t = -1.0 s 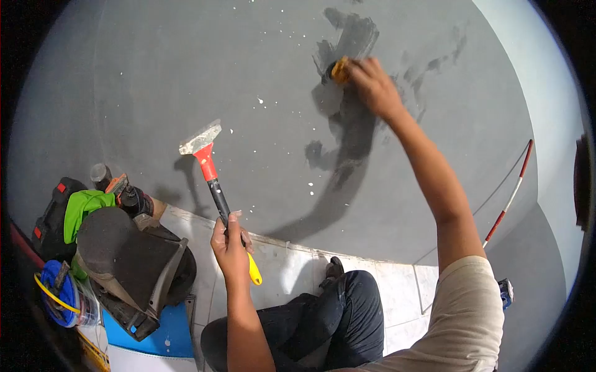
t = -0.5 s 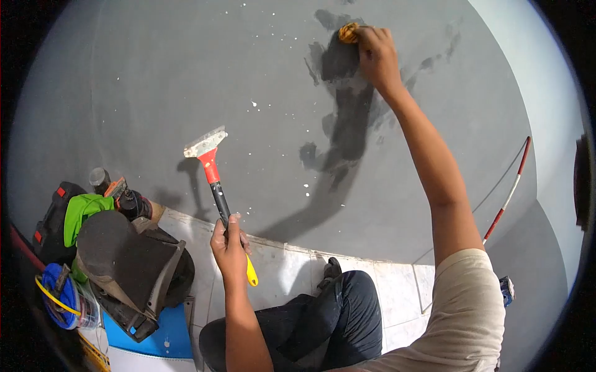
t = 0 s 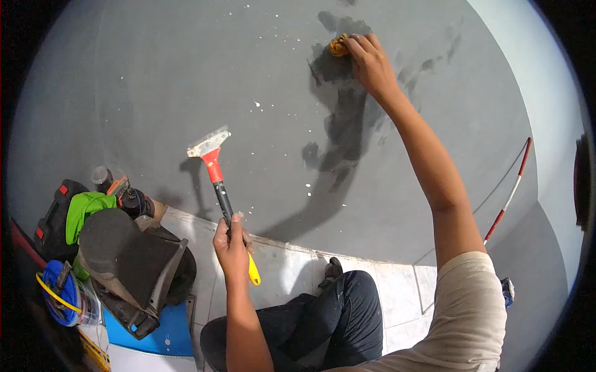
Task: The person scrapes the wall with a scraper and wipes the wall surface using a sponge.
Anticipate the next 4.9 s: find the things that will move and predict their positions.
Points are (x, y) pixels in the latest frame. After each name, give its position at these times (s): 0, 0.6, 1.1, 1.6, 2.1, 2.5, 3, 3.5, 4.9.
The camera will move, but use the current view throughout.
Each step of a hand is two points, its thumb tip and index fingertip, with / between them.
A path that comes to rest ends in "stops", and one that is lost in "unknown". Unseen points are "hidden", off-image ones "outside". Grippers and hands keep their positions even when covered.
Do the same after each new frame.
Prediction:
scraper with red, black and yellow handle: (222, 193) (213, 193) (211, 196) (209, 195) (208, 195) (208, 193) (207, 197) (203, 197) (214, 198)
yellow-orange sponge: (340, 46) (316, 63) (288, 52) (285, 55) (299, 39) (280, 61) (269, 53) (274, 30) (255, 42)
left hand: (236, 217)/(244, 222) (230, 217)/(238, 222) (224, 215)/(235, 219) (223, 216)/(234, 220) (222, 216)/(231, 220) (222, 218)/(231, 221) (220, 219)/(231, 224) (217, 220)/(228, 223) (225, 221)/(234, 224)
right hand: (356, 55)/(346, 40) (335, 66)/(320, 52) (311, 50)/(299, 40) (306, 59)/(293, 50) (317, 45)/(306, 33) (293, 62)/(283, 58) (289, 49)/(273, 44) (294, 33)/(280, 21) (276, 38)/(260, 32)

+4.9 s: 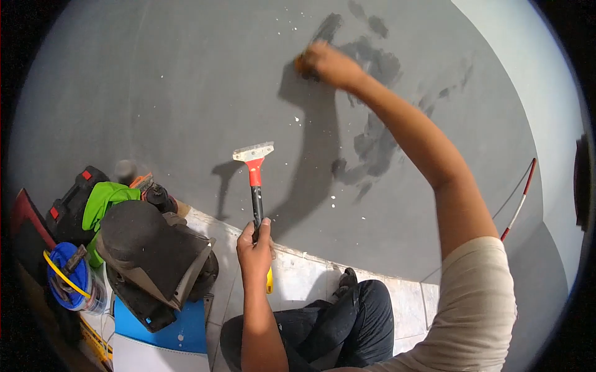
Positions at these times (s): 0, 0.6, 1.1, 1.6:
yellow-orange sponge: (302, 63) (306, 33) (285, 42) (285, 42)
left hand: (266, 221)/(272, 225) (268, 221)/(273, 228) (266, 221)/(267, 236) (261, 221)/(263, 237)
right hand: (321, 62)/(307, 55) (321, 34)/(312, 29) (296, 42)/(290, 37) (297, 40)/(285, 36)

